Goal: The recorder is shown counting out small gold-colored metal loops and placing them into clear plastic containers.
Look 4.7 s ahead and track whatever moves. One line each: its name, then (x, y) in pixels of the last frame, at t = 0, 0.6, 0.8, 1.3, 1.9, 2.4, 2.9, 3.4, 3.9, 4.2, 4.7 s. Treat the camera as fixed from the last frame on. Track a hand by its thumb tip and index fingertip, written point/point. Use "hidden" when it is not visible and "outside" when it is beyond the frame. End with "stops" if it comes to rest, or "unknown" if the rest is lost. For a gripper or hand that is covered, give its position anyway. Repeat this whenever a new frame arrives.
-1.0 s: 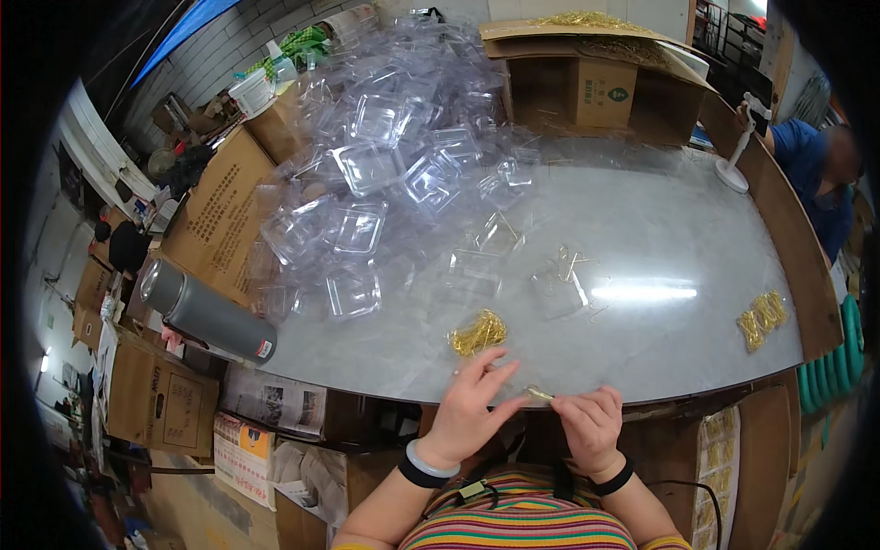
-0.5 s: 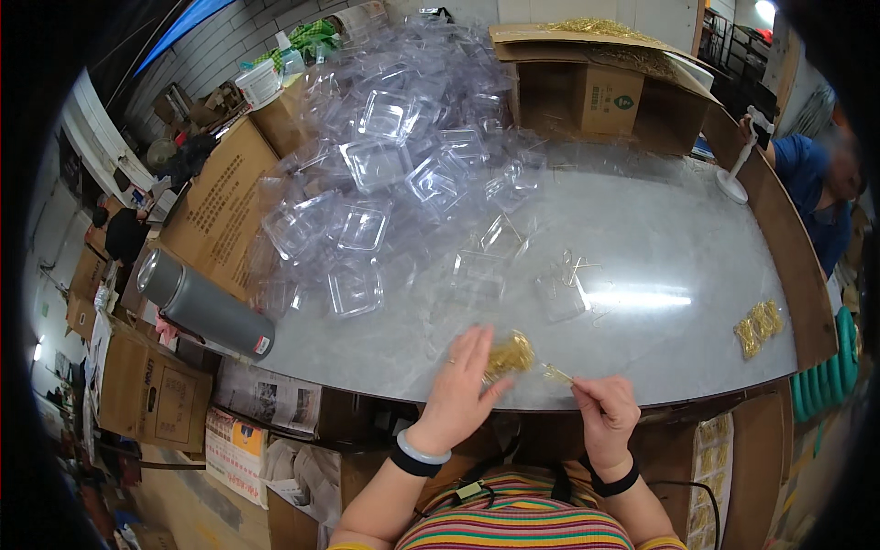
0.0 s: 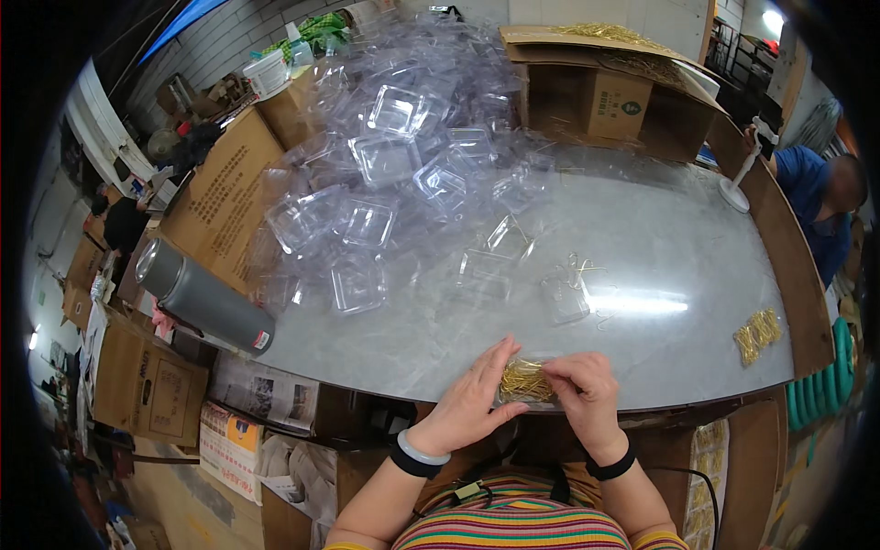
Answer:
clear plastic container of gold loops: (525, 381) (535, 377) (536, 379) (538, 383) (536, 386) (537, 381) (519, 380) (538, 373) (557, 375) stops
left hand: (522, 408)/(510, 335) (523, 404)/(520, 349) (522, 403)/(523, 353) (524, 405)/(527, 356) (519, 403)/(527, 360) (520, 400)/(530, 360) (506, 408)/(512, 345) (518, 402)/(513, 348) (547, 399)/(539, 346) (547, 395)/(556, 354) (543, 394)/(554, 354)
right hand: (552, 377)/(548, 368) (563, 387)/(567, 347) (552, 396)/(551, 348) (549, 391)/(556, 353) (550, 382)/(559, 349) (537, 395)/(548, 362) (515, 408)/(530, 360) (548, 401)/(554, 359) (556, 399)/(579, 343) (558, 396)/(567, 355) (556, 394)/(576, 348)

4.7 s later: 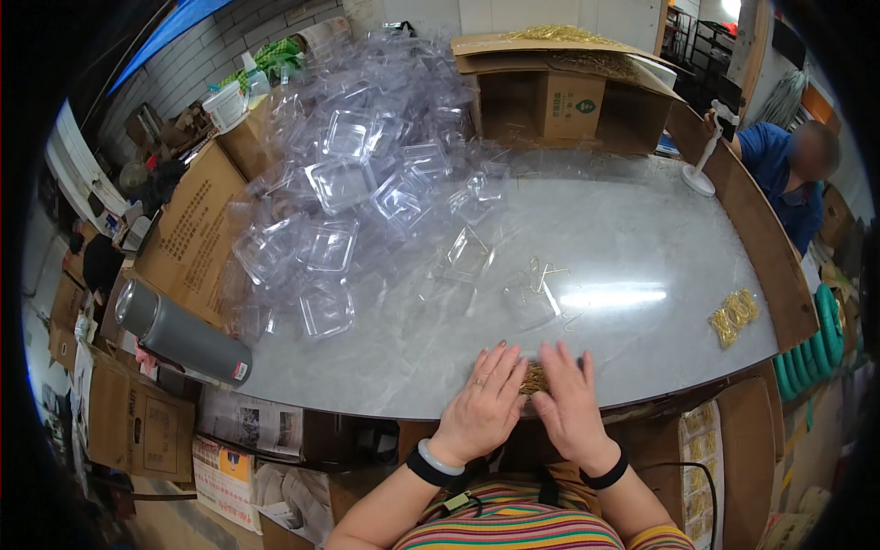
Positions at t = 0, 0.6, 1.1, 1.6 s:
clear plastic container of gold loops: (531, 378) (533, 377) (574, 371) (703, 351)
right hand: (529, 398)/(544, 351) (551, 357)/(551, 326) (608, 360)/(613, 343) (722, 359)/(729, 354)

